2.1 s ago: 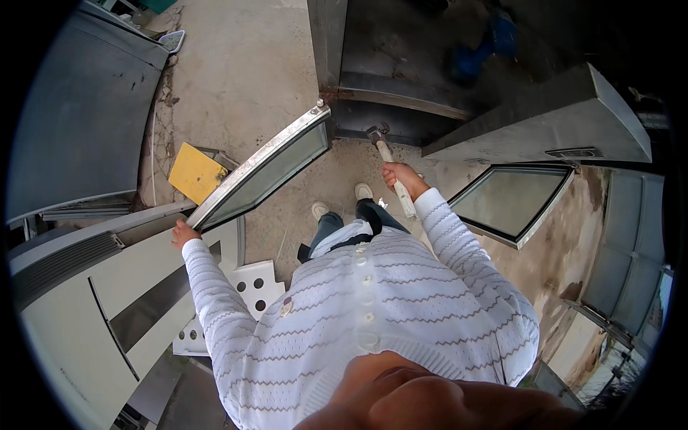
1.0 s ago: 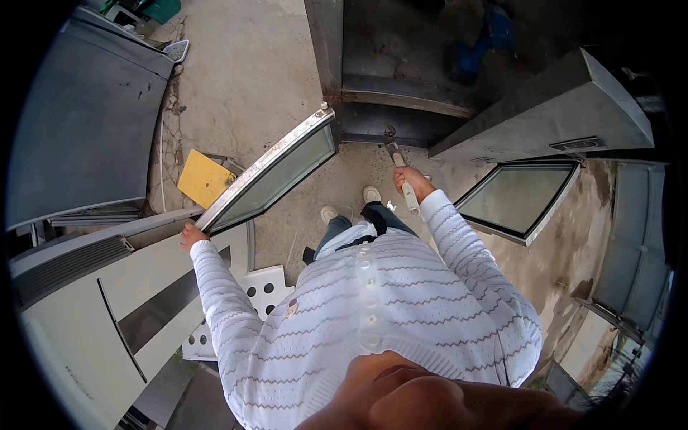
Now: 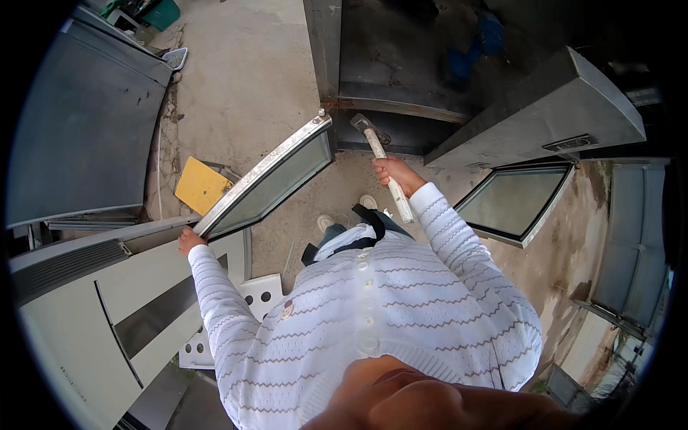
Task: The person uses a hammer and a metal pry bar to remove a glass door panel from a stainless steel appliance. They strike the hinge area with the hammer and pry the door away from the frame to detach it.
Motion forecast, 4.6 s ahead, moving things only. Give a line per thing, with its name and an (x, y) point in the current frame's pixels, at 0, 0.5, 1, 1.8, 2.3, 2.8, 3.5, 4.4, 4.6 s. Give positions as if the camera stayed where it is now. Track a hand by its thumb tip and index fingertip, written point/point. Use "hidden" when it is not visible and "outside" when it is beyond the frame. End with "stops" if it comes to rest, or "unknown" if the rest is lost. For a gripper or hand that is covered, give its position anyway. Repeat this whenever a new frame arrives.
hammer with white handle: (382, 161) (381, 156) (354, 148) (377, 161) (366, 153) (433, 202) (468, 292) (495, 318) (497, 320)
metal-framed glass door: (271, 181) (272, 182) (272, 181) (272, 181) (272, 180) (275, 181) (304, 182) stops
metal-framed glass door: (515, 200) (515, 200) (515, 200) (515, 200) (515, 200) (515, 200) (515, 200) (537, 204) (543, 215)
left hand: (207, 237)/(189, 231) (207, 239)/(190, 233) (209, 238)/(190, 233) (209, 239)/(191, 235) (210, 240)/(191, 236) (229, 211)/(201, 196) (457, 228)/(460, 217) (518, 249)/(531, 246) (532, 269)/(543, 262)
right hand: (373, 160)/(377, 164) (373, 162)/(377, 164) (341, 143)/(348, 144) (368, 158)/(372, 159) (357, 151)/(361, 154) (428, 200)/(432, 202) (473, 284)/(472, 289) (500, 314)/(500, 315) (503, 316)/(502, 314)

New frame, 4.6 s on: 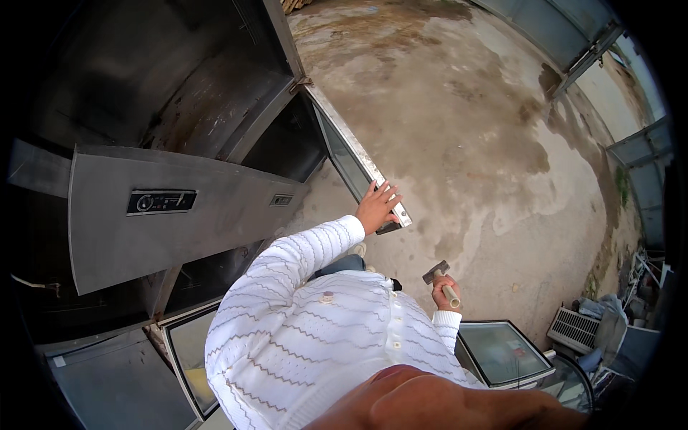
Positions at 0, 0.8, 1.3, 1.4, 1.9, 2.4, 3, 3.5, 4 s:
hammer with white handle: (444, 285) (508, 159) (373, 75) (340, 101) (318, 158) (343, 157) (324, 125) (319, 126) (333, 160)
metal-framed glass door: (353, 159) (382, 116) (395, 76) (387, 82) (379, 99) stops
left hand: (397, 221)/(401, 195) (450, 114)/(440, 96) (403, 108)/(398, 118) (369, 126)/(365, 135) (354, 166)/(354, 175) (357, 155)/(357, 163) (339, 125)/(340, 136) (334, 124)/(333, 135) (344, 154)/(345, 164)
right hand: (448, 273)/(443, 274) (508, 151)/(505, 155) (393, 91)/(385, 82) (385, 89)/(379, 76) (400, 83)/(399, 75) (396, 72)/(396, 69) stops

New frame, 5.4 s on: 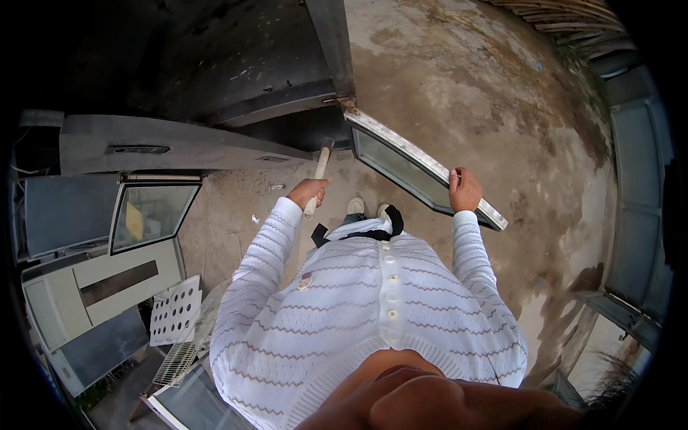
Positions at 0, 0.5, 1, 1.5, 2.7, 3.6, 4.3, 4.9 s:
hammer with white handle: (319, 174) (310, 195) (319, 173) (309, 155) (342, 152) (350, 139) (339, 140) (323, 157)
left hand: (330, 177)/(321, 184) (320, 199)/(313, 205) (329, 186)/(319, 193) (325, 195)/(318, 201) (350, 194)/(353, 201) (349, 191)/(354, 194) (340, 188)/(342, 200) (316, 197)/(318, 195)
right hand: (454, 171)/(458, 172) (452, 172)/(458, 172) (454, 171)/(458, 171) (456, 170)/(461, 169) (338, 155)/(344, 160) (340, 140)/(346, 146) (330, 143)/(335, 150) (329, 142)/(323, 152)

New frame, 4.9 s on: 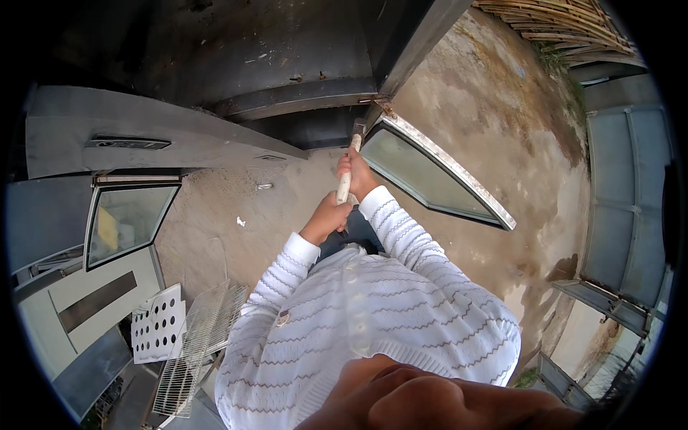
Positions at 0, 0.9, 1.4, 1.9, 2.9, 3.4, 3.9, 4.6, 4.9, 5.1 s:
hammer with white handle: (350, 159) (357, 163) (347, 172) (346, 172) (348, 174) (344, 171) (346, 159) (349, 168) (354, 158) (356, 156)
left hand: (351, 204)/(350, 200) (361, 208)/(357, 204) (352, 212)/(349, 205) (347, 217)/(344, 209) (348, 216)/(346, 210) (351, 216)/(348, 212) (351, 214)/(349, 206) (352, 207)/(351, 205) stops
right hand: (351, 142)/(345, 153) (355, 142)/(350, 154) (344, 151)/(340, 163) (344, 153)/(339, 165) (346, 152)/(341, 166) (339, 151)/(334, 164) (345, 140)/(340, 155) (347, 145)/(344, 158) (352, 143)/(347, 157) (355, 138)/(349, 151)

